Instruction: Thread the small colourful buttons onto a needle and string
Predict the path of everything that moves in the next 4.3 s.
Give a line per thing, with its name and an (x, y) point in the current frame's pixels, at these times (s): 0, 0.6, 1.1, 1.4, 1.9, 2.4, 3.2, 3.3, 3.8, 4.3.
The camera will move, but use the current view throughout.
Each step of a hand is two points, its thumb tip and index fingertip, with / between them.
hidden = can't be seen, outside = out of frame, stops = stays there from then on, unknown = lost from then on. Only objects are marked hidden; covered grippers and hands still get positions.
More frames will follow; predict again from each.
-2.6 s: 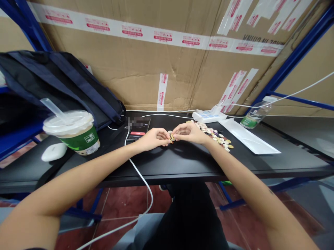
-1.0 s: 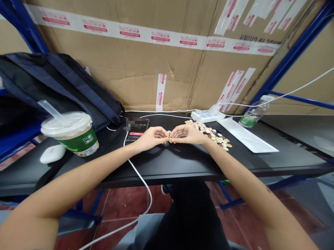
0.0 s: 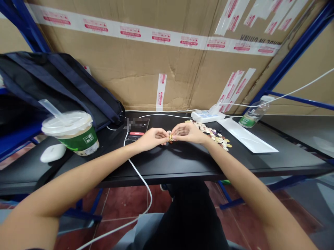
yellow patterned button: (171, 138) (171, 139) (171, 139) (171, 139) (171, 139) (171, 139) (180, 129) hidden hidden hidden
left hand: (173, 141)/(171, 140) (173, 141)/(169, 138) (172, 140)/(169, 136) (173, 140)/(170, 138) (173, 139)/(170, 137) (173, 141)/(169, 139) (166, 142)/(163, 144) (167, 143)/(162, 144) (167, 147)/(167, 145) (170, 144)/(169, 141)
right hand: (175, 141)/(172, 136) (175, 142)/(171, 136) (174, 143)/(171, 138) (174, 142)/(172, 137) (174, 142)/(172, 137) (175, 142)/(172, 138) (181, 130)/(179, 130) (177, 135)/(175, 134) (173, 145)/(170, 142) (172, 145)/(169, 141)

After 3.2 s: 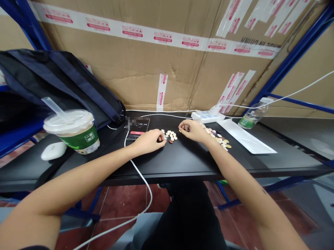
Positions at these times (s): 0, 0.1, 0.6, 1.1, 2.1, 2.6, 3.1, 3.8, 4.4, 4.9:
left hand: (167, 141)/(163, 143) (167, 142)/(163, 143) (167, 146)/(167, 145) (171, 144)/(169, 140) (171, 141)/(168, 138) (172, 143)/(169, 141) (175, 143)/(171, 142) (166, 139)/(167, 139) (166, 141)/(168, 143) (170, 146)/(171, 145)
right hand: (181, 130)/(180, 130) (177, 134)/(175, 134) (173, 145)/(171, 142) (172, 145)/(169, 141) (174, 145)/(171, 141) (176, 147)/(172, 143) (177, 147)/(174, 142) (184, 128)/(183, 127) (179, 138)/(177, 136) (178, 143)/(176, 141)

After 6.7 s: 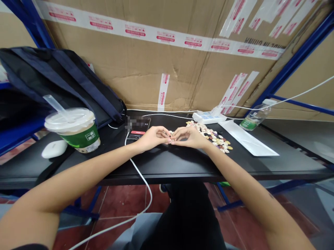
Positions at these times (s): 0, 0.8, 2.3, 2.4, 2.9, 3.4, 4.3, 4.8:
left hand: (172, 141)/(171, 136) (169, 146)/(170, 145) (173, 144)/(168, 139) (173, 144)/(169, 139) (167, 135)/(169, 135) (170, 146)/(170, 147) (171, 142)/(171, 137) (172, 142)/(172, 136)

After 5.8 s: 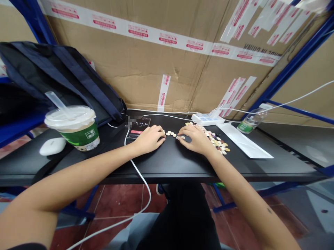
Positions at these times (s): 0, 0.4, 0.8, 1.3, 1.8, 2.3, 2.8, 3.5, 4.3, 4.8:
left hand: (165, 139)/(166, 139) (172, 150)/(172, 147) (170, 144)/(169, 144) (169, 142)/(170, 142) (171, 141)/(170, 141) (165, 135)/(166, 135) (165, 139)/(165, 139) (166, 141)/(167, 139) (169, 143)/(169, 142) (170, 142)/(169, 141)
right hand: (179, 138)/(178, 138) (174, 144)/(172, 144) (175, 145)/(170, 145) (175, 145)/(170, 143) (174, 145)/(170, 143) (176, 143)/(173, 143) (176, 140)/(172, 134) (174, 147)/(172, 145) (173, 146)/(168, 143) (173, 146)/(169, 144)

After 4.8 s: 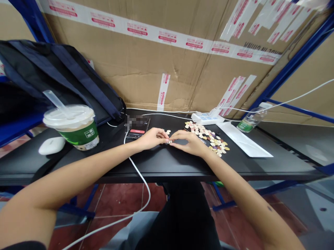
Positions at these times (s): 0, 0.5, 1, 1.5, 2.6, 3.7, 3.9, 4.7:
left hand: (170, 141)/(169, 140) (171, 143)/(169, 141) (161, 133)/(161, 131) (163, 138)/(163, 139) (168, 140)/(168, 137) (172, 143)/(171, 136) (170, 144)/(171, 139) (165, 137)/(165, 131)
right hand: (172, 145)/(168, 143) (173, 146)/(170, 146) (176, 139)/(175, 141) (173, 142)/(170, 142) (172, 143)/(169, 142) (172, 145)/(170, 145) (173, 147)/(170, 148) (174, 143)/(174, 143)

